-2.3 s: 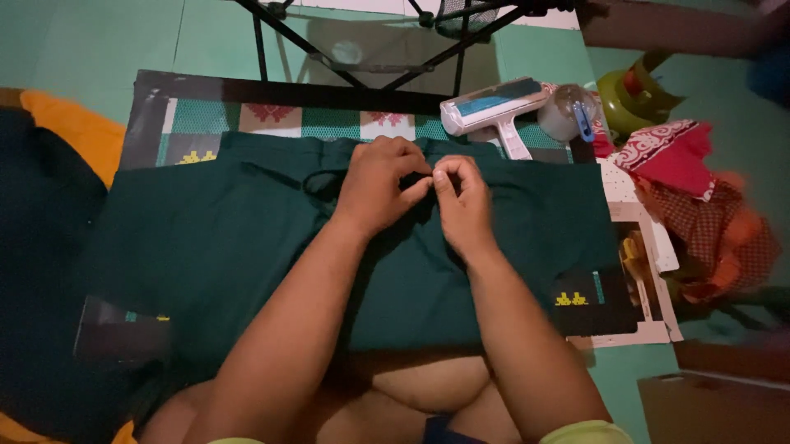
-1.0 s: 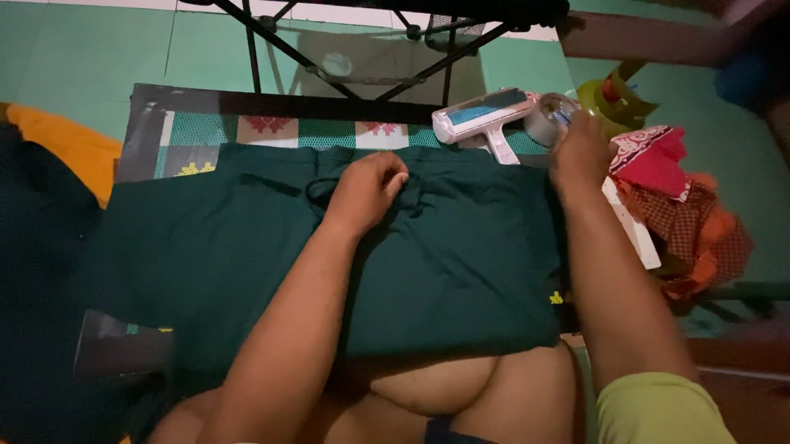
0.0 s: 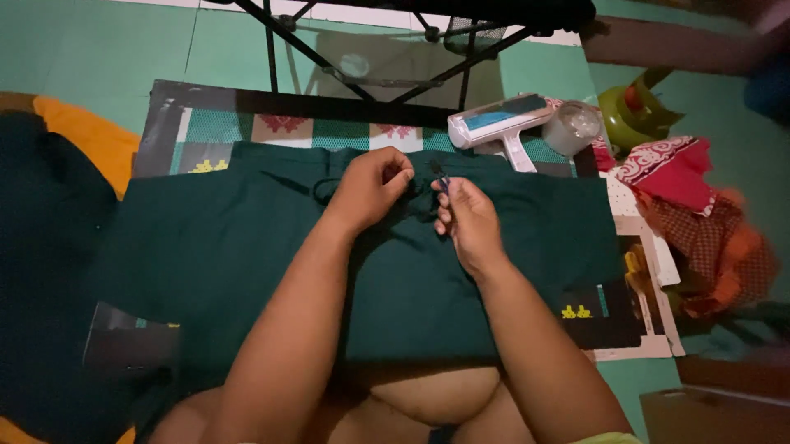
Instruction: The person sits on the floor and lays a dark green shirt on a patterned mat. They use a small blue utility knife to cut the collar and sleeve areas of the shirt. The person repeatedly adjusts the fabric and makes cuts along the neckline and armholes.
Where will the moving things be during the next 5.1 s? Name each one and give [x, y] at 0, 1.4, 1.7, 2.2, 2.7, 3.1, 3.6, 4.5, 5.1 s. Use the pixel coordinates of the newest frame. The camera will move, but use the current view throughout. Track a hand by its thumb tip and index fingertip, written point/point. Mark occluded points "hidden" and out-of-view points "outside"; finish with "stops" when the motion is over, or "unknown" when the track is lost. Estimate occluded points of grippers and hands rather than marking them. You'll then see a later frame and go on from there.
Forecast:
small blue thread snips: [442, 181] [437, 190] [433, 196] [433, 199] [431, 198] [431, 195] [430, 192] [576, 110] [582, 126]
left hand: [409, 175]/[410, 174] [406, 171]/[408, 169] [406, 172]/[408, 171] [405, 170]/[408, 168] [410, 173]/[413, 170] [410, 174]/[413, 173] [409, 174]/[412, 174] [387, 147]/[384, 120] [308, 185]/[304, 181]
right hand: [454, 182]/[435, 181] [433, 197]/[439, 180] [427, 201]/[433, 187] [430, 204]/[435, 190] [426, 201]/[434, 187] [426, 196]/[433, 183] [426, 196]/[432, 182] [570, 120]/[583, 111] [424, 182]/[417, 175]

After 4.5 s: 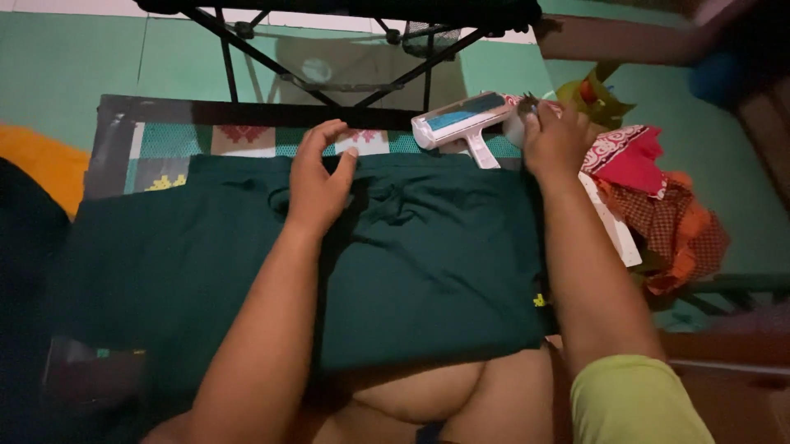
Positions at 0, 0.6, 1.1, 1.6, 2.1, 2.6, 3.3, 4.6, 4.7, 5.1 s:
dark green shirt: [346, 269] [359, 275] [356, 274] [357, 273] [357, 274] [352, 281] [363, 273] [346, 296] [345, 294] [356, 285]
left hand: [352, 153]/[346, 127] [274, 197]/[270, 193] [296, 217]/[289, 212] [275, 169]/[259, 148] [232, 195]/[221, 193] [293, 215]/[290, 201] [310, 164]/[279, 113] [434, 239]/[424, 248] [426, 236]/[424, 237] [455, 262]/[453, 257]
right hand: [529, 116]/[539, 107] [393, 185]/[386, 179] [387, 199]/[392, 187] [398, 181]/[405, 169] [439, 190]/[449, 192] [445, 191]/[450, 189] [445, 191]/[449, 189] [447, 262]/[450, 262] [445, 259]/[445, 262] [450, 251]/[452, 250]

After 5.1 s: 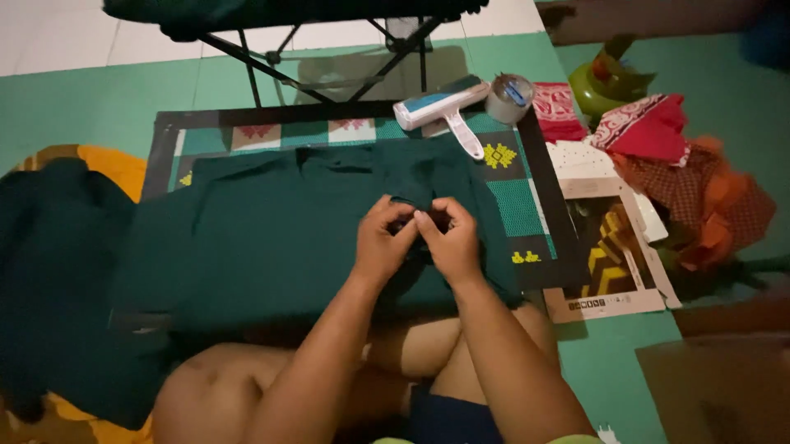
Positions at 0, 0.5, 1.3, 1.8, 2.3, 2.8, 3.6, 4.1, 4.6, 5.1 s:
left hand: [422, 220]/[419, 215] [379, 204]/[385, 206] [406, 225]/[393, 194] [424, 239]/[423, 245] [399, 226]/[404, 229] [409, 231]/[410, 234] [453, 233]/[441, 214] [406, 256]/[395, 226] stops
right hand: [423, 213]/[425, 213] [469, 187]/[463, 185] [458, 199]/[456, 183] [461, 209]/[472, 171] [466, 204]/[470, 179] [461, 204]/[467, 183] [472, 203]/[484, 190] [562, 176]/[572, 181] [528, 201]/[551, 192] [580, 191]/[581, 182]

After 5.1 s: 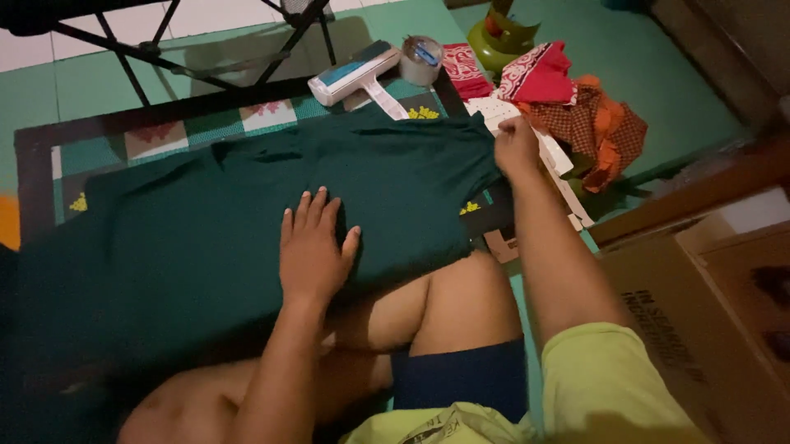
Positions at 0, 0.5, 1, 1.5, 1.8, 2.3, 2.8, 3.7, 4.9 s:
dark green shirt: [274, 237] [275, 239] [277, 236] [277, 235] [277, 239] [276, 232] [277, 229] [292, 228] [308, 226]
left hand: [357, 228]/[337, 205] [357, 230]/[338, 205] [357, 226]/[337, 203] [359, 226]/[339, 203] [358, 228]/[340, 204] [358, 228]/[338, 205] [356, 228]/[338, 204] [358, 230]/[339, 205] [244, 231]/[208, 203]
right hand: [500, 135]/[500, 127] [475, 120]/[470, 109] [482, 104]/[487, 103] [496, 174]/[497, 169] [512, 156]/[512, 149] [467, 115]/[471, 108] [492, 106]/[498, 109] [485, 150]/[497, 149] [385, 193]/[382, 155]

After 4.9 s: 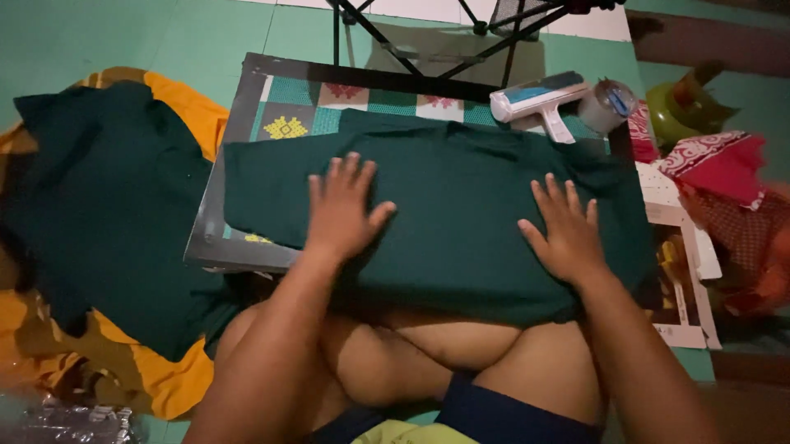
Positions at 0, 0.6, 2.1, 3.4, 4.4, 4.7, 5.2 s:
left hand: [386, 204]/[366, 167] [254, 185]/[245, 185] [267, 153]/[277, 154] [307, 185]/[312, 192] [299, 179]/[304, 179] [284, 184]/[294, 177] [272, 179]/[286, 174]
right hand: [522, 222]/[533, 185] [354, 201]/[350, 196] [334, 163]/[316, 124] [338, 146]/[334, 139] [302, 187]/[291, 160] [314, 163]/[307, 138] [325, 151]/[318, 139]

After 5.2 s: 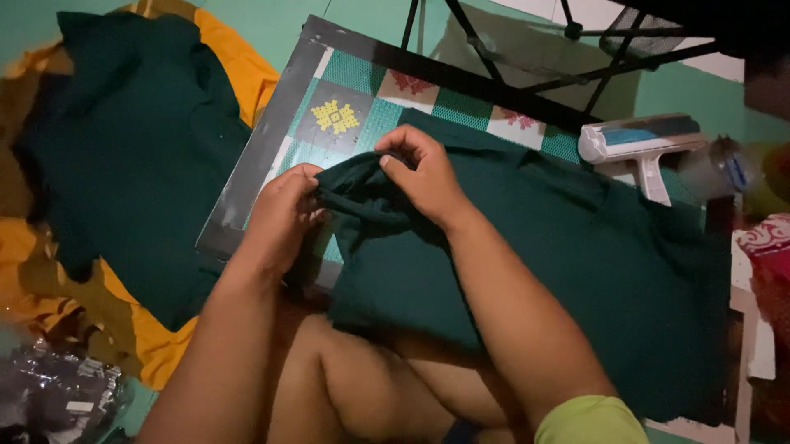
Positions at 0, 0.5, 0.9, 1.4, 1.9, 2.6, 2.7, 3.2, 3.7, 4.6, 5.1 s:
dark green shirt: [504, 264] [502, 267] [502, 271] [500, 272] [501, 271] [499, 273] [499, 271] [490, 265] [492, 282] [490, 270] [485, 265]
left hand: [312, 183]/[329, 180] [319, 182]/[311, 202] [367, 220]/[341, 186] [223, 161]/[220, 151] [452, 236]/[449, 189] [445, 165]/[461, 125] [451, 162]/[468, 124] [447, 158]/[449, 147] [426, 212]/[427, 203] [382, 137]/[387, 139] [378, 135]/[383, 126]
right hand: [378, 160]/[373, 145] [384, 148]/[385, 138] [383, 147]/[380, 142] [371, 167]/[377, 158] [590, 218]/[590, 200] [645, 254]/[652, 257] [655, 241]/[653, 248] [610, 221]/[617, 217] [599, 268]/[613, 278] [422, 136]/[419, 139] [427, 133]/[419, 130]

